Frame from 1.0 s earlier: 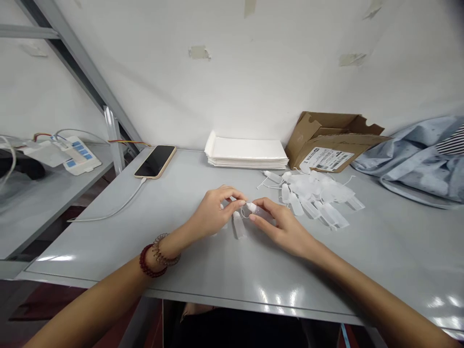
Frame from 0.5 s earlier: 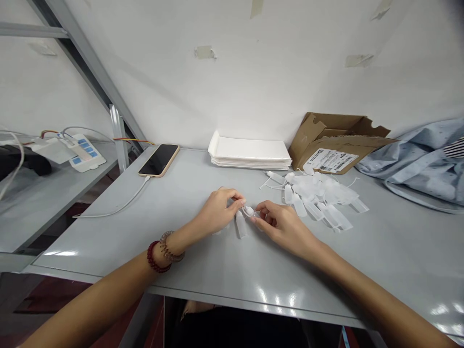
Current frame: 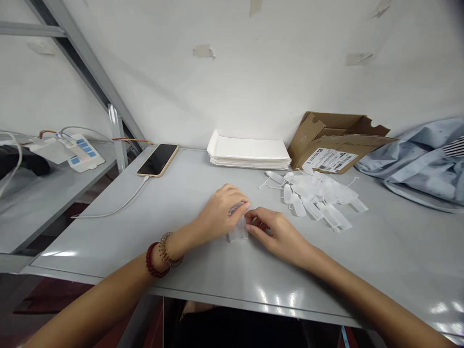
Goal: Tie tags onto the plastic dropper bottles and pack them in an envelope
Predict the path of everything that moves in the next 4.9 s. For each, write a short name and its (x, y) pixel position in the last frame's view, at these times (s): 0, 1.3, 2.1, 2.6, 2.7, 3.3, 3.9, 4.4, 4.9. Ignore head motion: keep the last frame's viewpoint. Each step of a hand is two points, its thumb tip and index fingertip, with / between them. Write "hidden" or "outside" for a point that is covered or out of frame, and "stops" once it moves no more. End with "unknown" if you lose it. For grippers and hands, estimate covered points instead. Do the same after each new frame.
translucent plastic dropper bottle: (242, 227) (251, 232) stops
translucent plastic dropper bottle: hidden (270, 187) (275, 183) (263, 196) stops
left hand: (249, 205)/(251, 210) (244, 205)/(245, 211) (254, 206)/(254, 211) (242, 191)/(243, 193) stops
right hand: (249, 226)/(246, 225) (278, 189)/(270, 189) (278, 190)/(276, 180) (268, 202)/(256, 194) stops

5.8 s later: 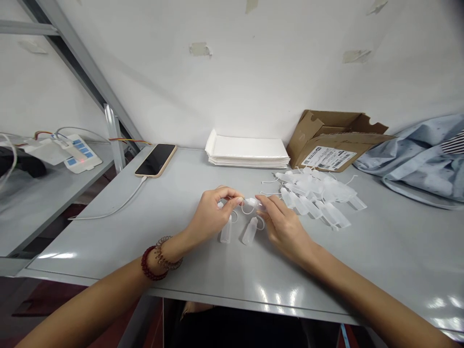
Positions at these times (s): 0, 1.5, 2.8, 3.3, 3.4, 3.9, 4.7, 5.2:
translucent plastic dropper bottle: (257, 203) (236, 233) stops
translucent plastic dropper bottle: hidden hidden (285, 174) (270, 182) (269, 183) (261, 193) (261, 200) (263, 201)
left hand: (241, 198)/(244, 203) (240, 209)/(236, 214) (239, 194)/(239, 200) (247, 196)/(247, 207) (244, 193)/(245, 205) (232, 185)/(233, 197) (233, 180)/(241, 176) (234, 183)/(238, 188)
right hand: (263, 210)/(252, 199) (239, 248)/(248, 218) (289, 185)/(278, 185) (284, 194)/(266, 193) (280, 195)/(265, 195) (271, 199)/(260, 198) (272, 196)/(264, 197) (273, 195)/(266, 198)

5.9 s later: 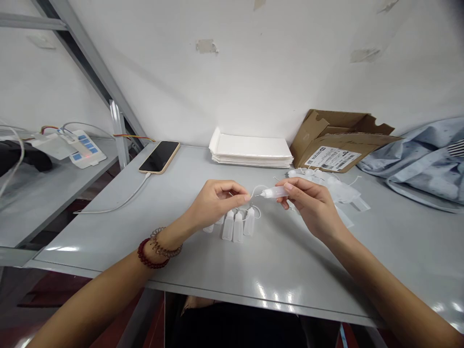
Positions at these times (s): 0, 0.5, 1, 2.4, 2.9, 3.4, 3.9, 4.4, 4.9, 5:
translucent plastic dropper bottle: (274, 192) (271, 192) (271, 192) (265, 198) (266, 221) (263, 225) (268, 222) stops
translucent plastic dropper bottle: hidden hidden hidden hidden hidden hidden (297, 175) (295, 173) (278, 182) (278, 182)
left hand: (250, 199)/(250, 203) (250, 192)/(251, 195) (249, 192)/(250, 194) (248, 195)/(248, 201) (251, 193)/(250, 200) (249, 193)/(248, 202) (248, 191)/(246, 200) (248, 191)/(247, 200) (247, 185)/(246, 190) (247, 186)/(246, 191)
right hand: (285, 185)/(278, 190) (283, 187)/(275, 190) (282, 187)/(273, 188) (273, 199)/(262, 198) (257, 217)/(265, 230) (261, 209)/(275, 232) (292, 182)/(293, 181) (293, 179)/(289, 182) (286, 195)/(275, 198) (287, 195)/(275, 199)

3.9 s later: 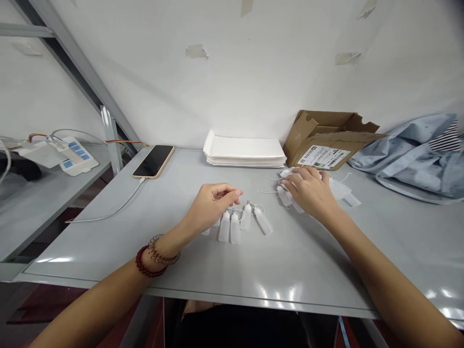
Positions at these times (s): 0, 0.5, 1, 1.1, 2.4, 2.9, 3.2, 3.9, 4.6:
translucent plastic dropper bottle: (290, 174) (288, 172) (271, 182) (271, 182) (261, 192) (262, 192) (262, 192) (262, 194) (260, 201)
left hand: (242, 191)/(241, 201) (242, 192)/(242, 201) (241, 186)/(241, 191) (241, 187)/(241, 192) (240, 186)/(241, 195) (240, 186)/(241, 196) (239, 186)/(241, 196) (242, 188)/(240, 199) (244, 193)/(242, 203)
right hand: (286, 181)/(287, 180) (286, 178)/(282, 181) (280, 194)/(269, 198) (281, 194)/(269, 199) (271, 202)/(262, 204) (270, 202)/(262, 204) (270, 202)/(262, 203) (271, 204)/(263, 207) (263, 209)/(258, 196)

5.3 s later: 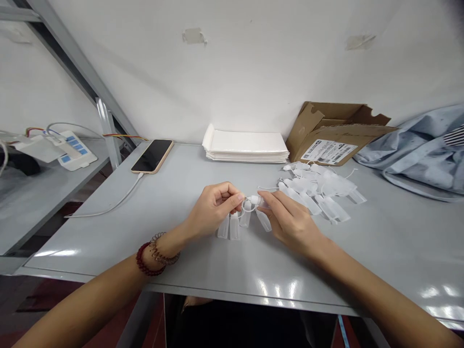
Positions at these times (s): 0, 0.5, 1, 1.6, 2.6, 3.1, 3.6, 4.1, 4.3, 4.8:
translucent plastic dropper bottle: (261, 202) (258, 199) (257, 209) (255, 227) (266, 226) stops
translucent plastic dropper bottle: hidden hidden hidden (285, 192) (282, 186) (283, 187) (272, 201) (271, 208) stops
left hand: (246, 195)/(241, 207) (241, 185)/(245, 198) (265, 235)/(260, 183) (258, 244)/(262, 212) (253, 207)/(254, 192) (248, 195)/(253, 201) (245, 191)/(248, 194) (248, 196)/(253, 203) stops
right hand: (265, 206)/(255, 195) (260, 205)/(255, 207) (256, 202)/(258, 221) (285, 183)/(284, 186) (273, 188)/(275, 181) (272, 190)/(274, 184) (267, 203)/(265, 200) (266, 213)/(262, 207) (265, 213)/(261, 208) (264, 213)/(257, 208)

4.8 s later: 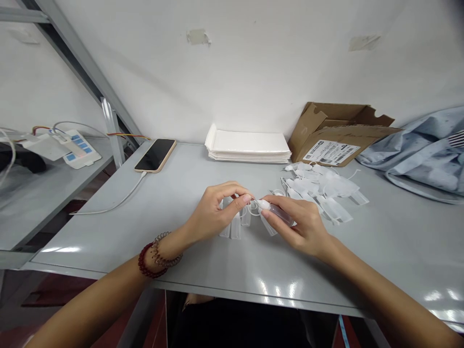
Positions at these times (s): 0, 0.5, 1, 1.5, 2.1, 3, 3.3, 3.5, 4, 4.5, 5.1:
translucent plastic dropper bottle: (272, 209) (267, 209) (265, 210) (260, 194) (267, 191) stops
translucent plastic dropper bottle: hidden hidden hidden hidden (297, 198) (288, 191) (273, 204) (272, 204) (270, 205) stops
left hand: (251, 198)/(256, 204) (249, 202)/(255, 210) (251, 204)/(256, 211) (241, 185)/(246, 188) (240, 189)/(244, 181) (241, 190)/(245, 184) (247, 189)/(249, 184) (246, 189)/(249, 190) (251, 196)/(256, 202) (250, 196)/(256, 202) (249, 203)/(254, 206)
right hand: (266, 213)/(260, 207) (265, 214)/(255, 208) (262, 215)/(255, 209) (264, 201)/(262, 195) (292, 182)/(291, 190) (280, 193)/(289, 199) (267, 208)/(273, 204) (267, 208)/(274, 205) (266, 209)/(270, 205) (267, 209)/(271, 206) (269, 206)/(276, 210)

